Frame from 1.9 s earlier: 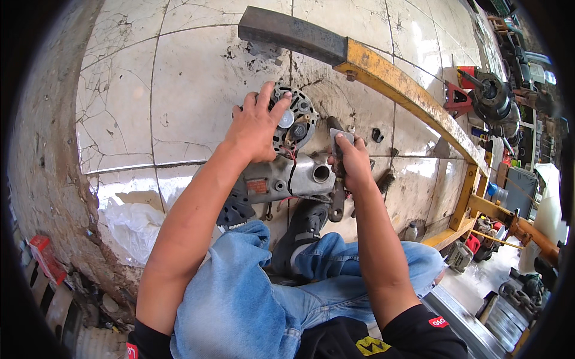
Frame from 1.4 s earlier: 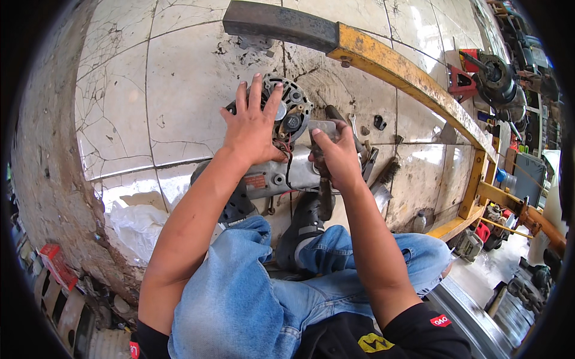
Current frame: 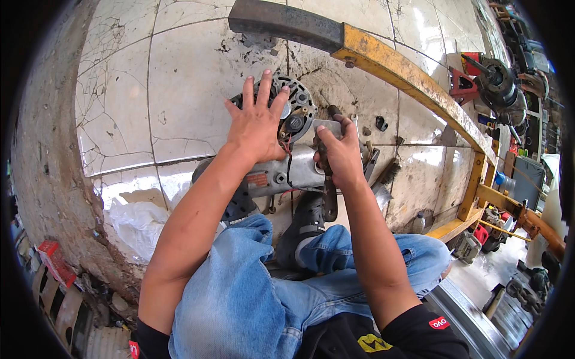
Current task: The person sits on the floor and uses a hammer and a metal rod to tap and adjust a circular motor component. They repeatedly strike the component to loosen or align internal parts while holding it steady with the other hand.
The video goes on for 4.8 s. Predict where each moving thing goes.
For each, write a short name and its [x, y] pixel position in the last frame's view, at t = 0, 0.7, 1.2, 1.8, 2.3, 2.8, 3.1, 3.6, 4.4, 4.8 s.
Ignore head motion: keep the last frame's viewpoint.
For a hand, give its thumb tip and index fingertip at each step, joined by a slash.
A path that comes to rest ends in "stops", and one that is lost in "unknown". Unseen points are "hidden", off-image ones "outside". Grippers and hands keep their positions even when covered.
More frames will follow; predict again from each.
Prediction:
left hand: [278, 150]/[283, 89] [267, 148]/[289, 93] [266, 142]/[289, 95] stops
right hand: [321, 124]/[331, 121] [314, 123]/[318, 130] [313, 126]/[316, 132] [314, 121]/[316, 127] [314, 120]/[315, 127] [313, 125]/[314, 131] [314, 122]/[315, 127] [323, 113]/[322, 118] [320, 127]/[322, 132] [315, 120]/[320, 127]

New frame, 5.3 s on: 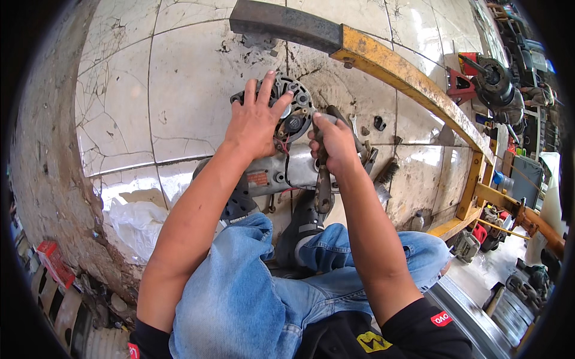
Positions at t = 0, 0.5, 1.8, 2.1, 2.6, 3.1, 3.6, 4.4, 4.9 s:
hammer with grey head and dark metal handle: [323, 158] [317, 161] [327, 144] [330, 141] [335, 143] [337, 135] stops
right hand: [315, 114]/[318, 123] [312, 117]/[314, 124] [316, 118]/[323, 124] [319, 117]/[328, 122] [326, 113]/[331, 119] stops

